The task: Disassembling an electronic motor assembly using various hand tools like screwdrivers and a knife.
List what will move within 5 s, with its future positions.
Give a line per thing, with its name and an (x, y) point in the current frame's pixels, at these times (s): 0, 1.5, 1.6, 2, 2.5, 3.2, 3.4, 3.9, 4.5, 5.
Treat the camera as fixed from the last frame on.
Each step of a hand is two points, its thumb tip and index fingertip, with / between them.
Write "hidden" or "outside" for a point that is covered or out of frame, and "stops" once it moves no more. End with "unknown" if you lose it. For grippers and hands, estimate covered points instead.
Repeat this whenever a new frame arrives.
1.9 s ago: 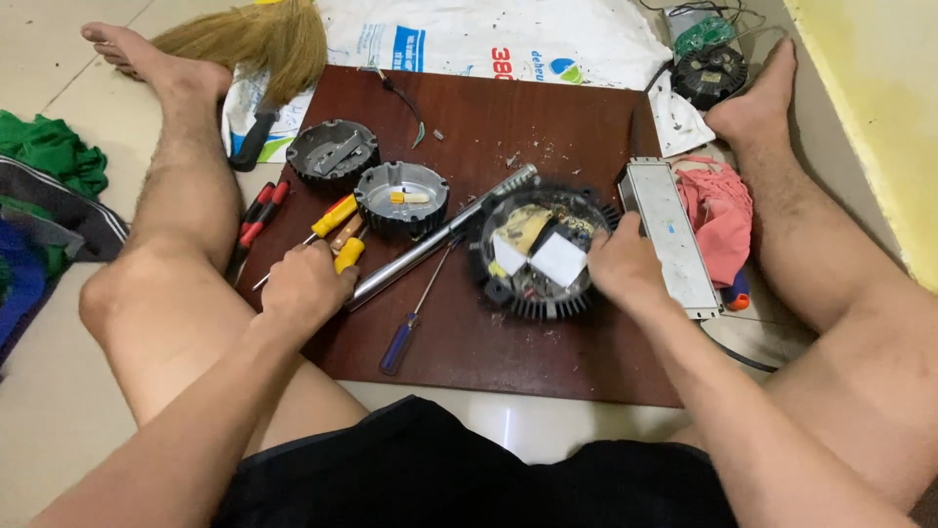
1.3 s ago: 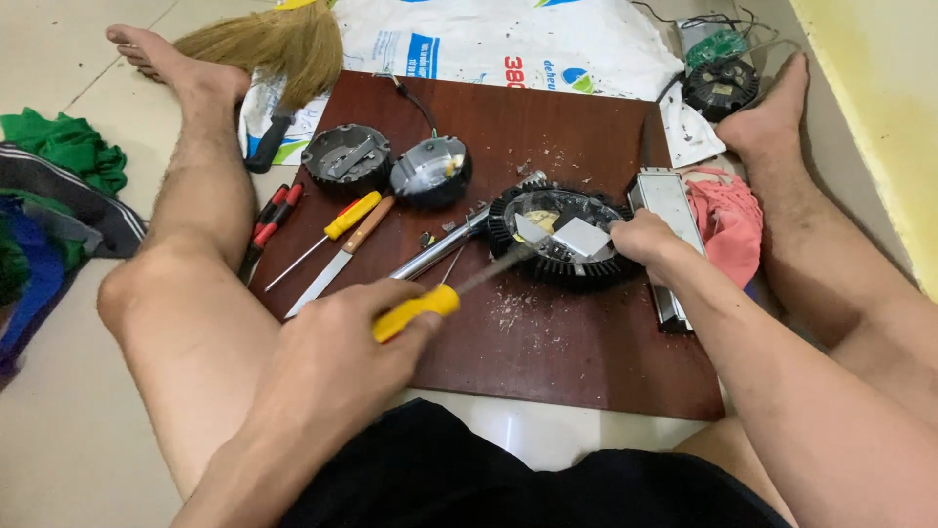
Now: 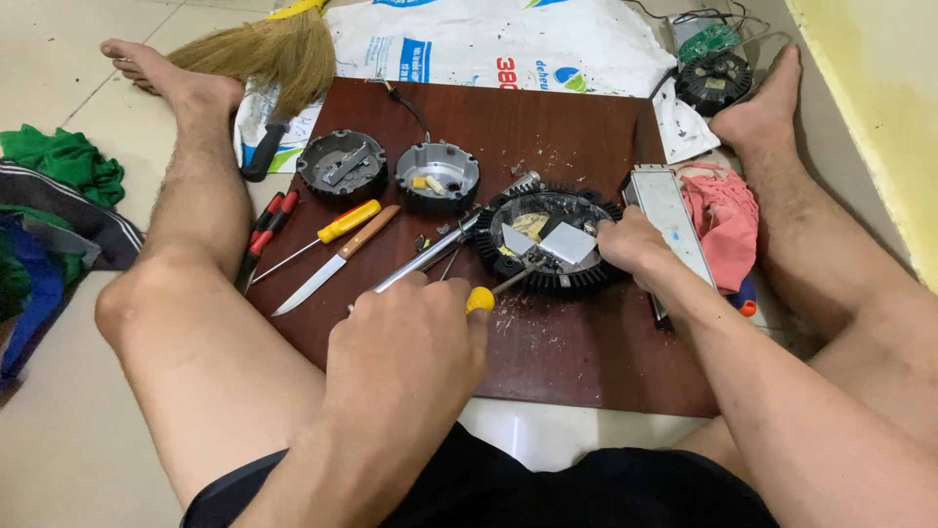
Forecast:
large yellow-handled screwdriver: (475, 301) (377, 335) stops
slim yellow and red screwdriver: (343, 226) (367, 214) (363, 211) (352, 243) (306, 285) (502, 283) (508, 283) (507, 281) (507, 295) (509, 302)
wooden-handled knife: (340, 258) (340, 258) (340, 258) (343, 261) (325, 279) stops
left hand: (100, 61)/(121, 65) (210, 129)/(209, 120) (355, 221)/(339, 212) (336, 237)/(328, 242) (328, 277)/(301, 273) (491, 301)/(490, 286) (497, 302)/(496, 286) (495, 300)/(499, 287) (501, 309)/(507, 291) (506, 316)/(509, 295)
right hand: (609, 225)/(622, 226) (562, 223)/(607, 227) (548, 222)/(605, 213) (559, 224)/(609, 201) (562, 221)/(609, 197) stops

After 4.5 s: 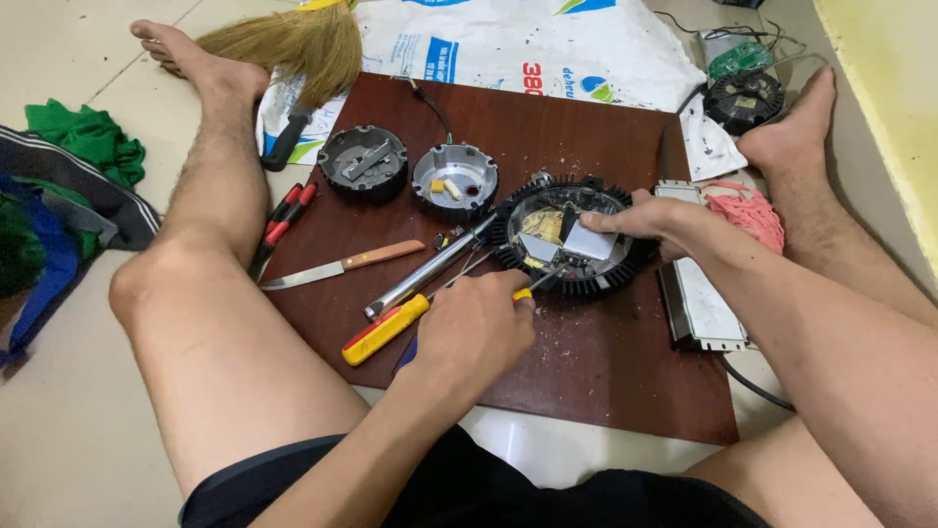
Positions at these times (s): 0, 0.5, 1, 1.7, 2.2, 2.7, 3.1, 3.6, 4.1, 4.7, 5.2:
slim yellow and red screwdriver: (522, 295) (523, 302) (536, 315) (541, 328) (537, 303) (538, 324) (530, 354) (532, 303) (543, 308) (516, 329) (525, 362)
left hand: (520, 306)/(526, 290) (525, 313)/(527, 293) (532, 313)/(533, 335) (535, 313)/(542, 341) (529, 333)/(519, 315) (540, 342)/(519, 326) (539, 317)/(549, 338) (523, 334)/(506, 316) (539, 329)/(521, 317) (523, 299)/(540, 320) (528, 372)/(515, 352)

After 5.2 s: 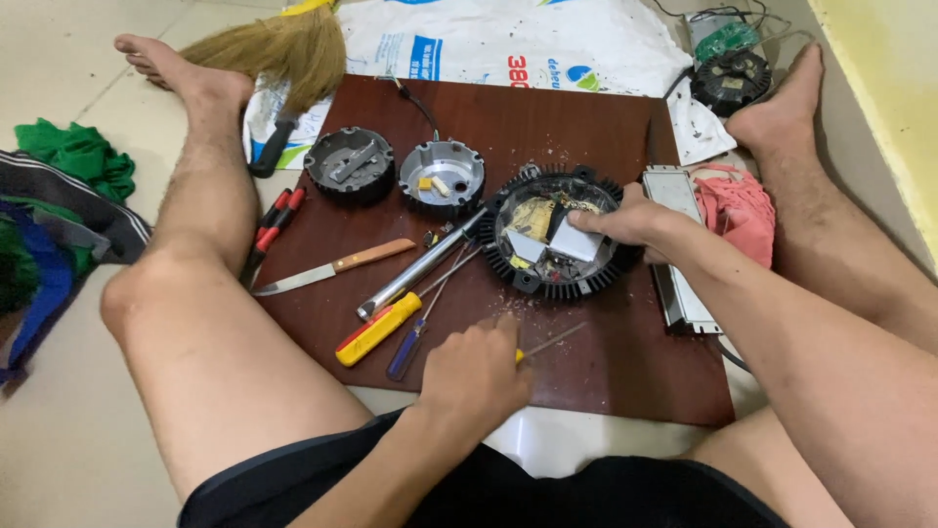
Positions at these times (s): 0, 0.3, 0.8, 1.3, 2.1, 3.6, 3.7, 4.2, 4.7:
slim yellow and red screwdriver: (519, 356) (479, 329) stops
left hand: (521, 367)/(508, 347) (537, 295)/(523, 289) (544, 267)/(544, 273) (547, 271)/(547, 277) (542, 270)/(544, 271) (546, 278)/(542, 282) stops

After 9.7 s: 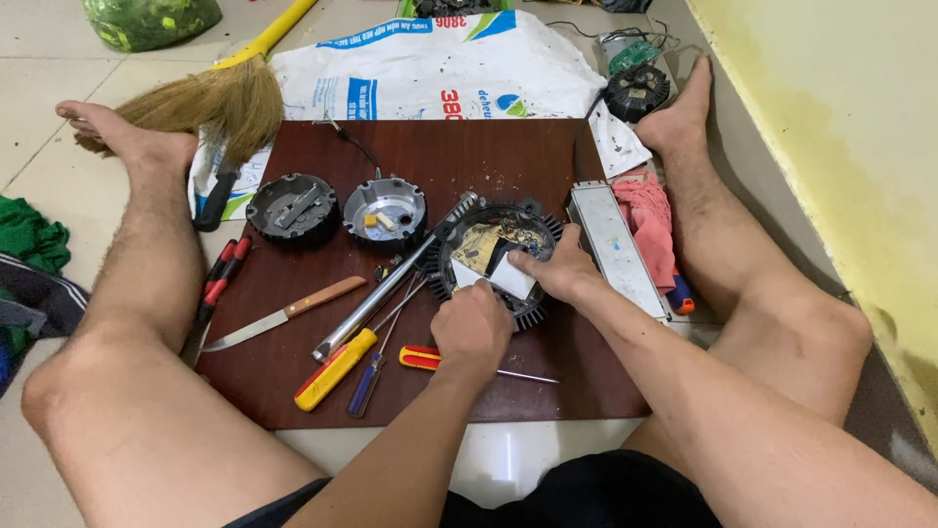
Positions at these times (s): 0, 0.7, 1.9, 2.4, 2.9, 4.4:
slim yellow and red screwdriver: (427, 359) (427, 359) (427, 359) (427, 359) (427, 359) (447, 344)
left hand: (494, 301)/(486, 308) (490, 299)/(491, 313) (494, 303)/(489, 303) (480, 302)/(475, 307) (306, 187)/(299, 199) (451, 361)/(434, 351)

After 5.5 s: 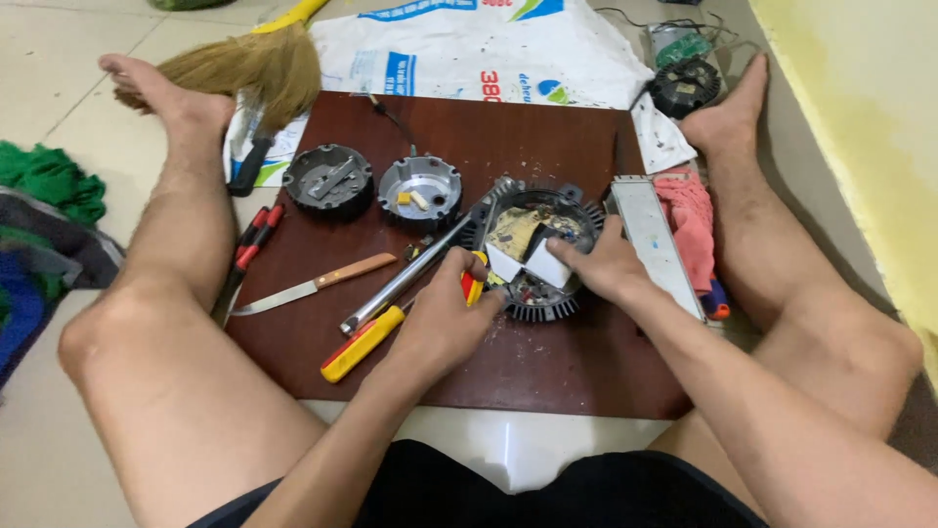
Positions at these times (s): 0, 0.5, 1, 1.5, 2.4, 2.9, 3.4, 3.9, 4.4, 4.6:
slim yellow and red screwdriver: (473, 279) (483, 280) (482, 280) (401, 223) (430, 243) (480, 232) (445, 238) (407, 226) (403, 223) (425, 222)
left hand: (504, 303)/(487, 278) (501, 300)/(488, 288) (497, 298)/(487, 287) (430, 241)/(420, 228) (476, 263)/(476, 247) (497, 264)/(501, 229) (481, 274)/(483, 228) (430, 261)/(421, 219) (443, 250)/(434, 202) (464, 246)/(454, 196)
right hand: (558, 236)/(612, 217) (603, 512)/(625, 467) (593, 395)/(607, 384) (267, 519)/(265, 461) (337, 388)/(346, 387) (626, 423)/(647, 406) (702, 315)/(707, 314) (501, 379)/(506, 371) (743, 61)/(696, 38) (719, 58)/(677, 41)

